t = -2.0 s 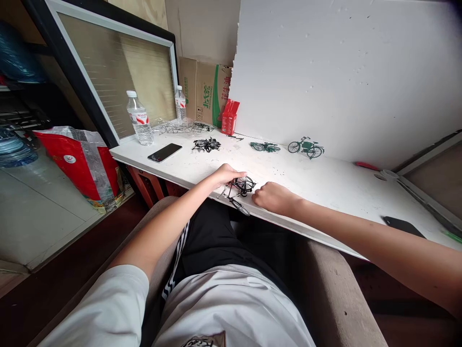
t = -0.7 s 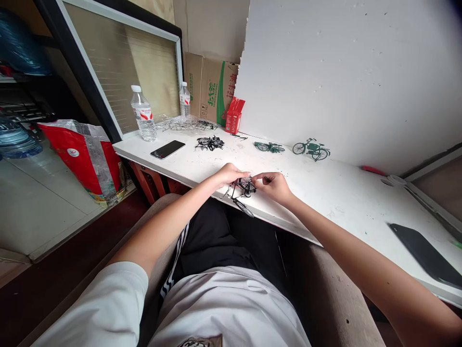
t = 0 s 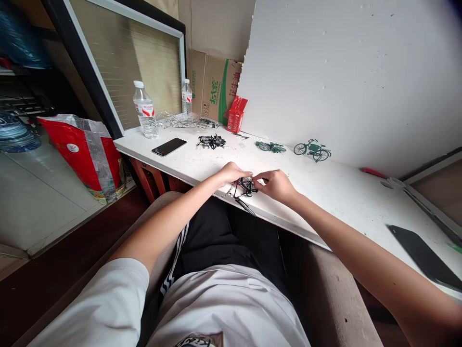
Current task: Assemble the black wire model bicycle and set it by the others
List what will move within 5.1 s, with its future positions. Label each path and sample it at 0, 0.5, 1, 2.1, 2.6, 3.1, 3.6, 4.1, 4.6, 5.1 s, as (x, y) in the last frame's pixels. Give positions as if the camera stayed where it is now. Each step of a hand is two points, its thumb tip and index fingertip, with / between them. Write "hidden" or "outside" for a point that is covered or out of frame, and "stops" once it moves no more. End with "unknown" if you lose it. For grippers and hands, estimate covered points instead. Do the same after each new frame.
right hand: (256, 182)/(253, 183) (256, 181)/(252, 182) (256, 181)/(252, 182) (260, 182)/(257, 180) (258, 177)/(258, 178) (261, 177)/(262, 176) (261, 176)/(261, 176) (256, 182)/(256, 181) stops

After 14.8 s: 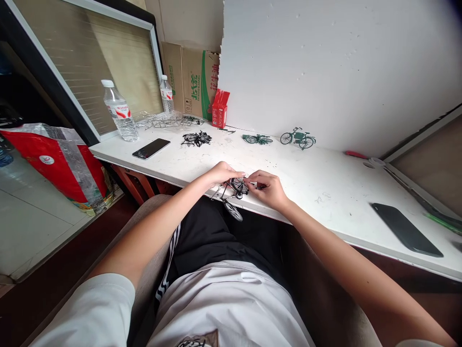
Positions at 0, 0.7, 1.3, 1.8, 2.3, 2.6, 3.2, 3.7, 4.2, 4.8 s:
black wire model bicycle: (232, 195) (232, 195) (231, 195) (232, 196) (232, 196) (231, 195) (231, 195) (232, 196) (247, 195) (253, 197)
right hand: (248, 184)/(243, 183) (247, 183)/(242, 182) (248, 183)/(243, 182) (249, 183)/(243, 183) (249, 185)/(242, 182) (249, 186)/(242, 182) (250, 185)/(242, 183) (249, 186)/(244, 185) (264, 176)/(257, 173) (271, 175)/(265, 175)

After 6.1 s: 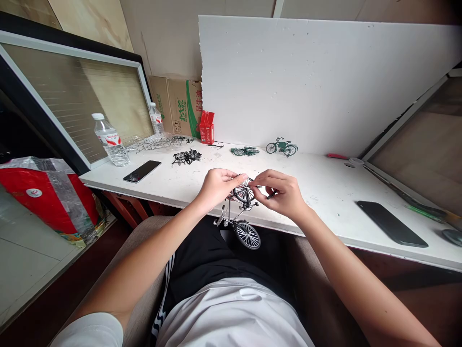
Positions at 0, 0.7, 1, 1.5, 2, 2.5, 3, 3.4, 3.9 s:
left hand: (251, 175)/(244, 181) (252, 181)/(245, 187) (252, 181)/(245, 187) (252, 182)/(244, 186) (251, 185)/(243, 189) (253, 188)/(244, 191) stops
right hand: (255, 188)/(249, 189) (254, 193)/(250, 193) (254, 193)/(250, 194) (256, 195)/(250, 195) (256, 197)/(250, 199) (256, 198)/(252, 203) (256, 200)/(252, 203) (257, 201)/(253, 204) (250, 201)/(250, 202)

